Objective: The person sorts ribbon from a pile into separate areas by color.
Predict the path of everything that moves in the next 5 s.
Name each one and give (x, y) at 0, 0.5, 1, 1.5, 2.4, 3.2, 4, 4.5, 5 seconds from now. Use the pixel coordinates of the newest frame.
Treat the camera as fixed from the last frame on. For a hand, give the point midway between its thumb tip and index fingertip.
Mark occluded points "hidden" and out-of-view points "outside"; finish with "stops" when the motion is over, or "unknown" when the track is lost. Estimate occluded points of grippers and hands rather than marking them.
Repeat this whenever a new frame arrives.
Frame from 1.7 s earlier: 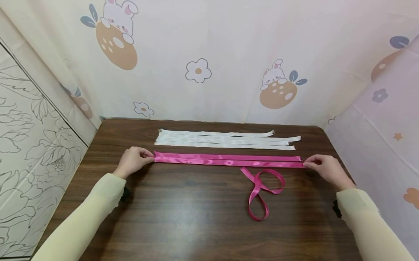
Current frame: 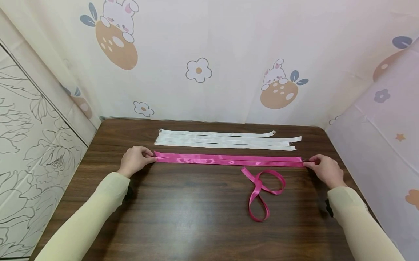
pink satin ribbon: (261, 188) (261, 188) (261, 188) (261, 188) (261, 188) (260, 188) (261, 194) (267, 196) (263, 201)
left hand: (159, 158) (158, 153) (163, 152) (186, 160) (235, 197) (254, 217) (251, 217) (237, 202) (222, 186)
right hand: (316, 163) (319, 159) (305, 156) (291, 165) (274, 201) (268, 223) (267, 226) (276, 216) (278, 209)

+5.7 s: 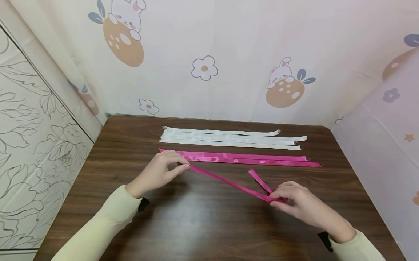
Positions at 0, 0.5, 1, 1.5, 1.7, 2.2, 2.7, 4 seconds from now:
pink satin ribbon: (259, 196) (252, 185) (243, 173) (236, 168) stops
left hand: (195, 169) (177, 166) (164, 162) (156, 162) (155, 162) (158, 163) stops
right hand: (278, 207) (285, 197) (299, 183) (316, 176) (320, 175) (325, 174) (327, 173) (330, 172)

